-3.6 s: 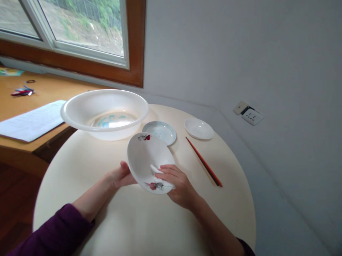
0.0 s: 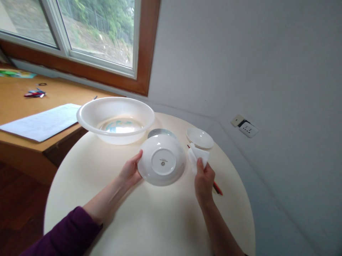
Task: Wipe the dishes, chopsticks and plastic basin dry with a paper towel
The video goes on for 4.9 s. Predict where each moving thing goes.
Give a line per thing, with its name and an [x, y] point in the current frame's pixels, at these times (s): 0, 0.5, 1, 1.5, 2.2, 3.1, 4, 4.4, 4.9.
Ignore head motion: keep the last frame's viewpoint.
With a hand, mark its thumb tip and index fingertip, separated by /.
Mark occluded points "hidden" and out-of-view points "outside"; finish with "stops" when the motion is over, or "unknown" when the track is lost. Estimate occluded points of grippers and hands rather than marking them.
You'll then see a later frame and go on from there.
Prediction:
white dish with red flower pattern: [161, 160] [150, 164] [157, 162] [158, 160] [162, 165] [161, 166] [164, 167] [168, 138] [166, 137]
white paper towel: [199, 156] [153, 140] [136, 167] [166, 188] [155, 167] [187, 186] [201, 200] [180, 159] [174, 155]
left hand: [144, 152]/[151, 148] [137, 147]/[154, 146] [139, 150]/[152, 153] [142, 151]/[151, 149] [145, 154]/[157, 154] [143, 153]/[151, 151] [147, 153]/[151, 152] [146, 154]/[148, 156] [146, 154]/[143, 160]
right hand: [197, 157]/[191, 157] [152, 146]/[152, 138] [137, 181]/[132, 164] [170, 194]/[160, 184] [155, 180]/[145, 167] [186, 177]/[187, 189] [188, 179]/[187, 188] [174, 149]/[176, 153] [170, 147]/[169, 147]

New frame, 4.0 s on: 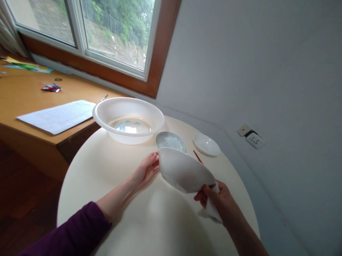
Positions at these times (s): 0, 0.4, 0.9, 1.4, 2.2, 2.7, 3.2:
white dish with red flower pattern: [185, 171] [181, 143] [176, 140] stops
white paper towel: [212, 207] [189, 164] [181, 160] [178, 157] [219, 139] [207, 145] [202, 149]
left hand: [157, 154]/[161, 154] [156, 155]/[157, 158] [156, 156]/[153, 162] [156, 155]/[150, 163] stops
right hand: [200, 185]/[196, 194] [183, 154]/[184, 158] [177, 151]/[176, 151] [176, 154]/[173, 151] [214, 136]/[218, 132] [202, 145]/[206, 141] [201, 149]/[201, 151]

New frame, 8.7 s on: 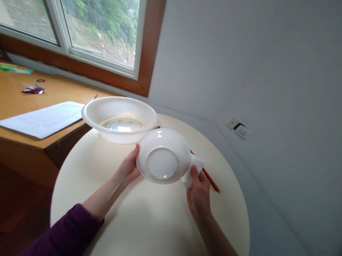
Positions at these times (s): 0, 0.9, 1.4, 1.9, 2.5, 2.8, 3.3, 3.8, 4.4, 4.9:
plain white dish: [164, 156] [174, 161] [177, 161] [171, 162] [193, 126] [223, 127] [180, 135] [174, 138] stops
white paper towel: [192, 171] [147, 166] [225, 154] [186, 174] [196, 174] [187, 180] [194, 177] [192, 175] [189, 176] [178, 177]
left hand: [141, 144]/[151, 139] [139, 140]/[155, 139] [142, 144]/[151, 137] [141, 146]/[150, 140] [174, 109]/[172, 110] [206, 135]/[200, 132] [177, 146]/[175, 146] [171, 148]/[168, 149] [169, 154]/[166, 151] [165, 152]/[167, 150]
right hand: [192, 165]/[183, 162] [148, 186]/[135, 171] [202, 167]/[205, 147] [179, 184]/[166, 166] [193, 185]/[189, 171] [186, 188]/[179, 177] [192, 185]/[184, 175] [191, 186]/[183, 176] [189, 185]/[181, 175] [172, 188]/[169, 176]

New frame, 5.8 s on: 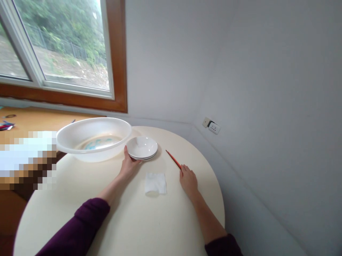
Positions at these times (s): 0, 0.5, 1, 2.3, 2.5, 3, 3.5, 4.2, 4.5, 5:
white paper towel: [156, 183] [156, 183] [156, 183] [156, 183] [156, 183] [156, 183] [153, 181] [143, 177] [147, 176] [146, 177]
dark brown chopstick: [178, 166] [179, 165] [181, 164] [184, 156] [175, 162] [132, 182] [132, 168] [142, 162] stops
left hand: [142, 159]/[125, 146] [145, 156]/[128, 143] [144, 156]/[129, 145] [133, 164]/[131, 151] [134, 169]/[139, 163] [146, 185]/[153, 179] [138, 176]/[141, 181] [144, 176]/[140, 185] stops
right hand: [182, 171]/[181, 165] [183, 170]/[181, 167] [185, 171]/[183, 172] [188, 166]/[185, 166] [179, 169]/[177, 169] [151, 185]/[149, 188] [151, 186]/[148, 189] [144, 169]/[144, 172] [151, 164]/[144, 169] [145, 173]/[143, 177]

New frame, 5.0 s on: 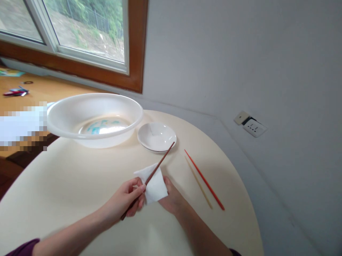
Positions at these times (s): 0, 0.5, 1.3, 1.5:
left hand: [149, 183]/[141, 193] [152, 189]/[144, 192] [150, 188]/[143, 198] [147, 186]/[140, 202]
right hand: [151, 179]/[148, 183] [145, 184]/[146, 182] [149, 181]/[147, 183] [148, 180]/[146, 182]

